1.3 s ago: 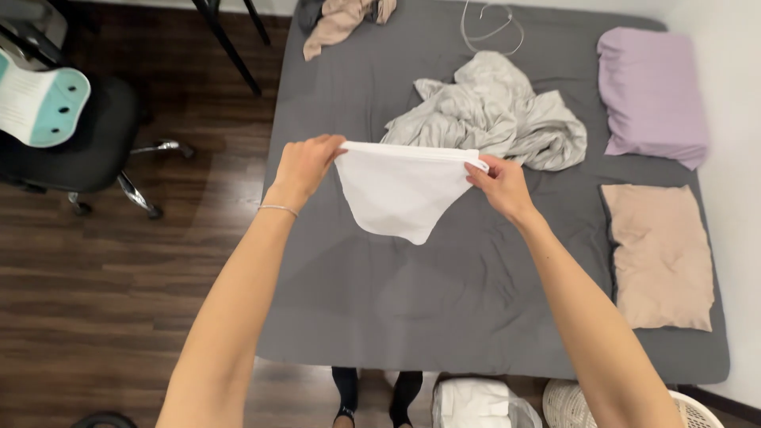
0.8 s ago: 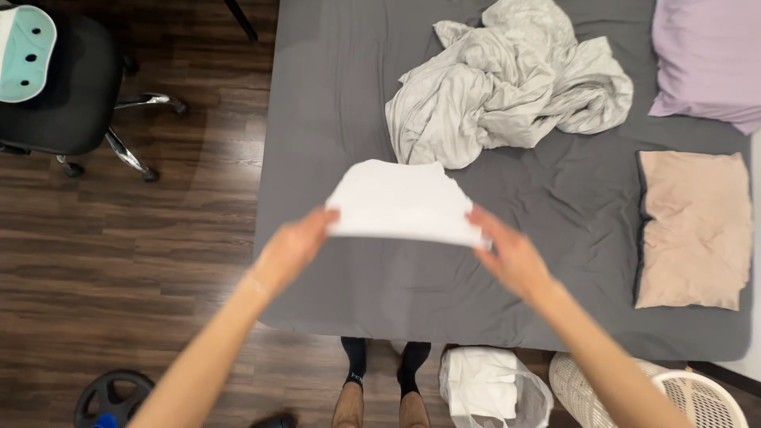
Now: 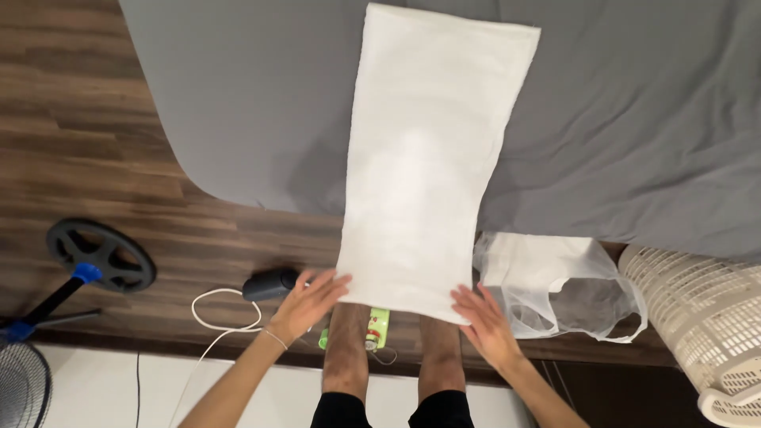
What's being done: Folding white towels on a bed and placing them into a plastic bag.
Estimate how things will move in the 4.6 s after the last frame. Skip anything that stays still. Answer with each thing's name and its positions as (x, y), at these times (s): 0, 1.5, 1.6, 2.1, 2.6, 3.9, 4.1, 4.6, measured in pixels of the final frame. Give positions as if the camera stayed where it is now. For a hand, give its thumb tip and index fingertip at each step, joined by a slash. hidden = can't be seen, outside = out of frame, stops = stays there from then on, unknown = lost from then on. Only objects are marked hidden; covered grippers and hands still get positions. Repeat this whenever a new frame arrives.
white towel: (422, 160) (420, 181) (422, 183) (438, 177) (436, 134) (431, 163) (437, 149) (438, 134)
left hand: (326, 300)/(343, 291) (345, 348)/(347, 339) (347, 349)/(350, 341) (350, 336)/(355, 321) (363, 124)/(362, 113) (360, 216)/(366, 197) (373, 167)/(370, 143) (379, 102)/(350, 104)
right hand: (455, 324)/(454, 309) (454, 344)/(457, 328) (458, 350)/(463, 332) (472, 352)/(470, 334) (514, 159)/(517, 162) (472, 232)/(466, 212) (492, 192)/(498, 166) (504, 119)/(530, 127)

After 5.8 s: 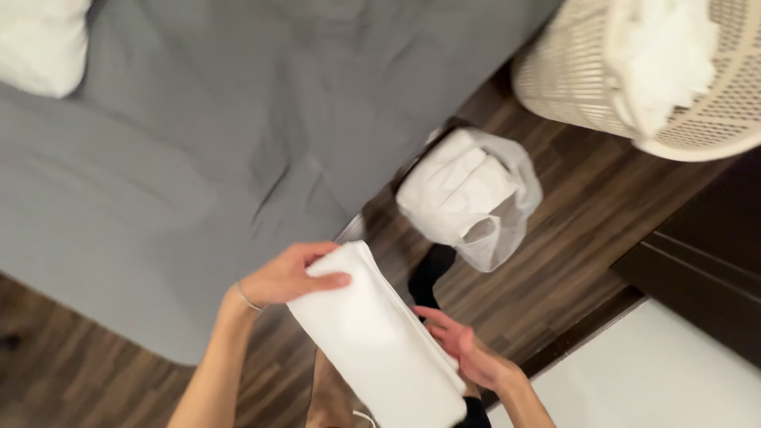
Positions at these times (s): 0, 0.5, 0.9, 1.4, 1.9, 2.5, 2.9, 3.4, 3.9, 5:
white towel: (375, 339) (464, 290) (469, 243) (465, 261) (465, 204) (428, 208) (421, 206) (415, 201) (414, 200) (470, 181)
translucent plastic bag: (470, 196) (470, 196) (470, 196) (512, 160) (473, 202) (472, 205) (479, 198) (465, 209) (470, 208) (493, 190)
left hand: (345, 285)/(354, 267) (496, 233)/(480, 214) (465, 173)/(452, 165) (517, 161)/(531, 157) (464, 262)/(445, 257) (403, 228)/(385, 207) (398, 220)/(392, 213) (387, 279)/(381, 272) (391, 290)/(390, 280) unknown
right hand: (475, 326)/(419, 316) (487, 304)/(490, 276) (498, 246)/(490, 242) (492, 253)/(486, 249) (486, 203)/(486, 204) (441, 208)/(435, 204) (444, 185)/(444, 189) (413, 214)/(424, 209) (441, 196)/(448, 195) (616, 164)/(632, 158)

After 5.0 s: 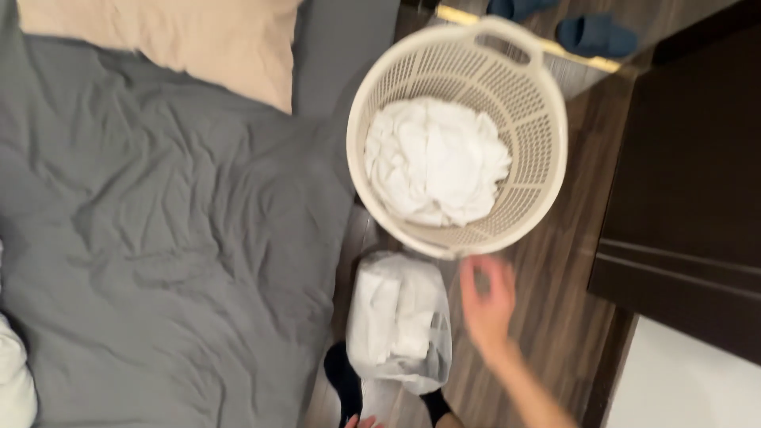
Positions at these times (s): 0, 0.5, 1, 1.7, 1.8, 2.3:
white towel: (452, 160) (454, 146) (716, 380) hidden hidden hidden
right hand: (457, 272)/(465, 262) (460, 171)/(461, 165) outside/(689, 233) unknown

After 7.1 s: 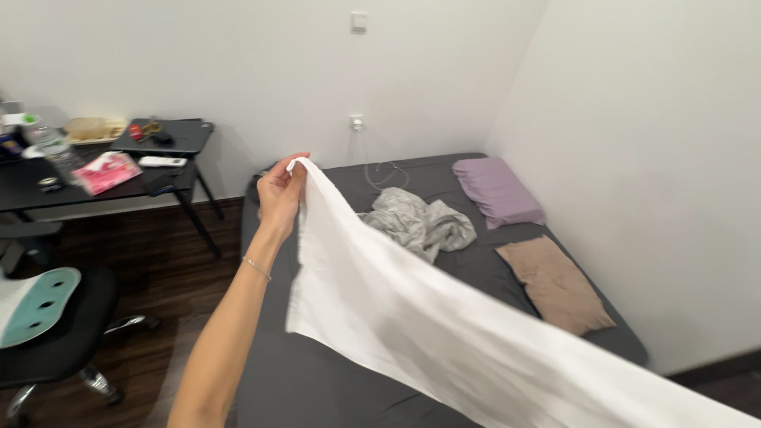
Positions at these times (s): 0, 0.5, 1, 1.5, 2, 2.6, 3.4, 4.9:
white towel: (476, 339) (491, 403) (499, 420) (504, 422) (519, 415) (484, 380) (426, 345) (483, 408)
left hand: (307, 163)/(309, 154) (511, 341)/(530, 343) (553, 377)/(556, 369) (563, 387)/(592, 356) (591, 376)/(595, 349) (576, 328)/(574, 321) (479, 283)/(479, 267) (512, 341)/(509, 330)

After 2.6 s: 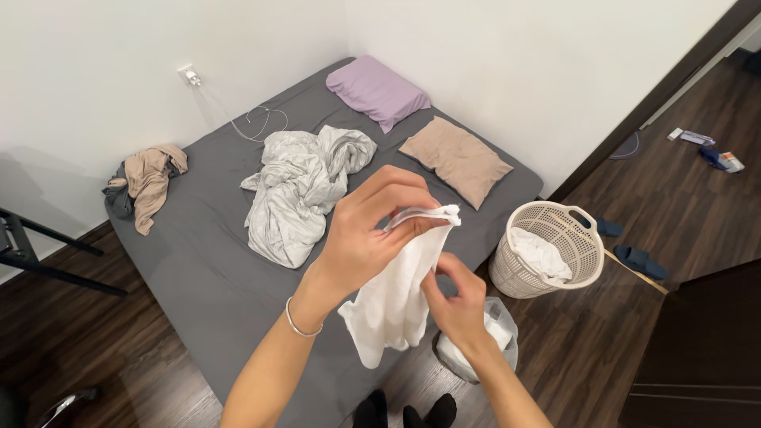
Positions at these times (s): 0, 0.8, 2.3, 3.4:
white towel: (395, 291) (343, 283) (412, 308) (435, 321)
left hand: (440, 211)/(434, 205) (335, 212)/(320, 199) (406, 243)/(400, 235) (446, 289)/(433, 278)
right hand: (421, 270)/(421, 261) (407, 278)/(405, 271) (497, 264)/(493, 216) (439, 271)/(436, 264)

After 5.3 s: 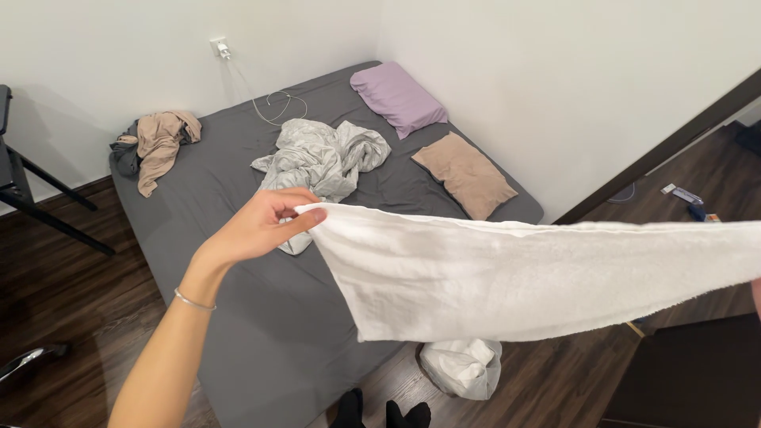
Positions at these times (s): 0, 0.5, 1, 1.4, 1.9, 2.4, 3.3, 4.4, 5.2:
white towel: (511, 273) (523, 273) (513, 310) (470, 315) (534, 276) (599, 272) (558, 325) (555, 365) (533, 285)
left hand: (319, 218)/(321, 232) (335, 209)/(345, 208) (440, 210)/(435, 184) (542, 243)/(539, 215) (412, 285)/(417, 285) (401, 325)/(393, 333) (400, 353)/(394, 330) (565, 310)/(568, 290) (304, 238)/(325, 210)

